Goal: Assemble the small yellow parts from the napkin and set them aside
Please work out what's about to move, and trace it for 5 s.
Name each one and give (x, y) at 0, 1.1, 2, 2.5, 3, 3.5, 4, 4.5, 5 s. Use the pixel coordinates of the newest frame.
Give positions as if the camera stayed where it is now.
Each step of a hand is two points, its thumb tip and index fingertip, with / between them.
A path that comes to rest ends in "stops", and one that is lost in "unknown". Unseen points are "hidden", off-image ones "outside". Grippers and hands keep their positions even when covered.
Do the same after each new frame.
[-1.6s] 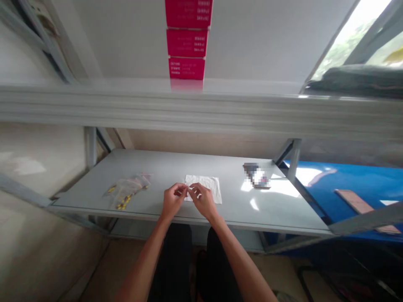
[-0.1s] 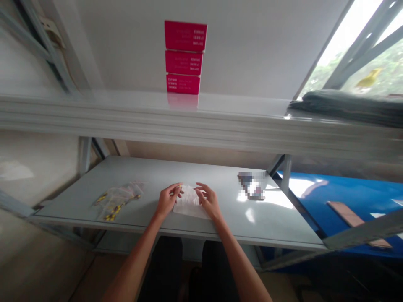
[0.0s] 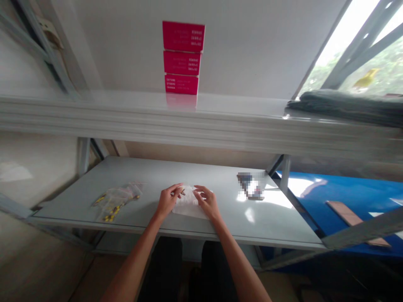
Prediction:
small clear zip bag: (187, 193) (192, 194) (213, 191) (225, 189) stops
small clear zip bag: hidden hidden (112, 204) (163, 186) (173, 199) (172, 203) (175, 198) (173, 195) (172, 193)
left hand: (183, 188)/(184, 185) (189, 192)/(187, 185) (118, 209)/(118, 204) (159, 193)/(161, 191) (171, 198)/(173, 196) (173, 198)/(174, 201) (172, 201)/(172, 205) (172, 194)/(170, 185) (167, 189)/(167, 187)
right hand: (196, 192)/(193, 188) (196, 195)/(196, 197) unknown

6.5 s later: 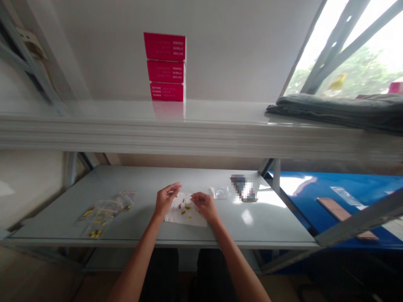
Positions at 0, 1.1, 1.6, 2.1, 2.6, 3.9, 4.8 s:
small clear zip bag: (184, 199) (216, 192) stops
small clear zip bag: hidden (111, 212) (124, 201) (168, 209) (167, 208) (172, 200) (185, 198)
left hand: (180, 189)/(180, 184) (119, 214)/(120, 211) (123, 199)/(122, 197) (167, 211)/(172, 210) (169, 209)/(170, 209) (169, 199)/(167, 191) (179, 193)/(177, 189)
right hand: (193, 198)/(191, 197) (227, 197)/(230, 189) (209, 199)/(205, 193) (170, 200)/(170, 206) (171, 205)/(169, 210) (187, 196)/(183, 193) (194, 196)/(192, 198)

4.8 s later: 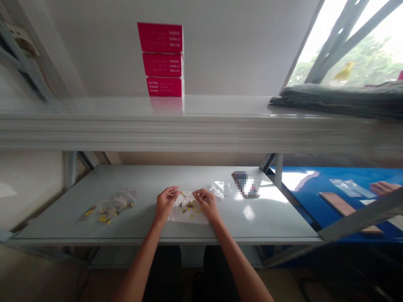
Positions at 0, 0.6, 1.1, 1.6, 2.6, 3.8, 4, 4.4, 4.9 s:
small clear zip bag: (186, 196) (219, 188) stops
small clear zip bag: hidden hidden (125, 202) (165, 200) (161, 204) (183, 196) (183, 196) (184, 195) (188, 196)
left hand: (180, 191)/(178, 187) (152, 196)/(153, 190) (134, 198)/(136, 194) (164, 205)/(169, 197) (161, 203)/(162, 208) (176, 192)/(175, 183) (176, 190)/(176, 182) (177, 187)/(174, 178) (177, 191)/(176, 185)
right hand: (195, 194)/(193, 196) (217, 187)/(217, 187) (212, 188)/(213, 193) (169, 198)/(167, 203) (170, 203)/(170, 206) (194, 196)/(190, 193) (194, 196)/(190, 191) (193, 196)/(191, 198) (198, 192)/(196, 194)

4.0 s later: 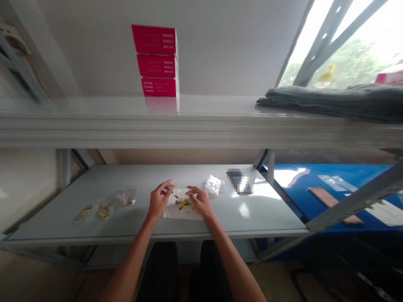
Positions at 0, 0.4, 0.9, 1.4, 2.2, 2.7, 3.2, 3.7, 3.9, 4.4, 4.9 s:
small clear zip bag: (179, 194) (180, 193) (183, 194) (226, 189) (230, 194) stops
small clear zip bag: hidden hidden hidden (126, 198) (143, 200) (160, 200) (160, 206) (164, 206) (162, 206) (155, 200) (178, 195)
left hand: (172, 188)/(172, 181) (173, 185)/(170, 177) (174, 189)/(172, 183) (130, 201)/(129, 197) (147, 198)/(145, 198) (160, 205)/(161, 204) (160, 204)/(160, 207) (163, 207)/(161, 213) (159, 207)/(159, 213) (158, 199)/(156, 191) (172, 194)/(171, 186)
right hand: (190, 194)/(186, 189) (189, 194)/(187, 196) (194, 190)/(192, 192) (215, 188)/(216, 183) (185, 200)/(179, 199) (161, 208)/(158, 202) (163, 207)/(158, 203) (173, 201)/(168, 202) (170, 203)/(165, 201) (180, 195)/(175, 193) (189, 195)/(188, 193)

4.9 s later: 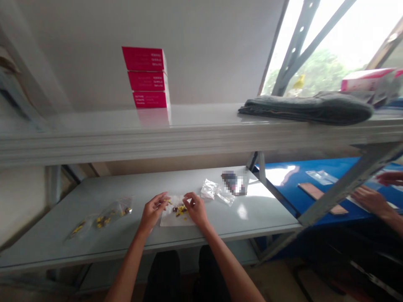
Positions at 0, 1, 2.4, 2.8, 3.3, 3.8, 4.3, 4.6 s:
small clear zip bag: (174, 202) (177, 200) (211, 191) stops
small clear zip bag: hidden hidden hidden (117, 216) (136, 206) (156, 210) (158, 209) (153, 210)
left hand: (168, 201)/(167, 193) (172, 196)/(172, 192) (139, 211)/(143, 204) (122, 217)/(124, 213) (140, 205)/(139, 202) (154, 211)/(156, 207) (158, 212)/(160, 215) (153, 211)/(153, 216)
right hand: (186, 201)/(184, 199) (185, 201)/(185, 203) (209, 193)/(213, 188) (206, 195)/(204, 192) (198, 197)/(195, 195) (161, 208)/(156, 213) (163, 208)/(159, 214) (161, 209)/(161, 215)

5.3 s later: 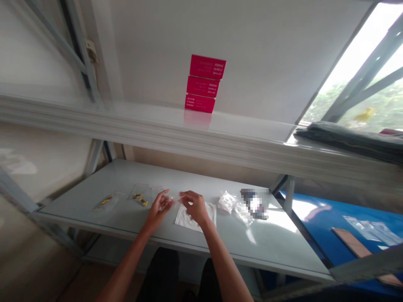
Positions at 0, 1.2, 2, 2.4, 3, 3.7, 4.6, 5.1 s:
small clear zip bag: (174, 200) (194, 204) (229, 200) stops
small clear zip bag: (156, 192) (156, 192) (162, 200) (172, 201) (166, 203) (166, 202) (170, 203) (169, 201)
left hand: (172, 202)/(169, 191) (187, 194)/(184, 188) (155, 200)/(159, 195) (163, 202)/(168, 200) (162, 200)/(165, 198) (164, 200)/(166, 202) (166, 203)/(166, 199) (167, 204)/(166, 198)
right hand: (183, 200)/(178, 197) (205, 205)/(203, 207) (230, 207)/(230, 205) (180, 198)/(178, 199) (173, 195)/(172, 202) (165, 204)/(163, 207) (172, 202)/(168, 207) (169, 203)/(167, 202)

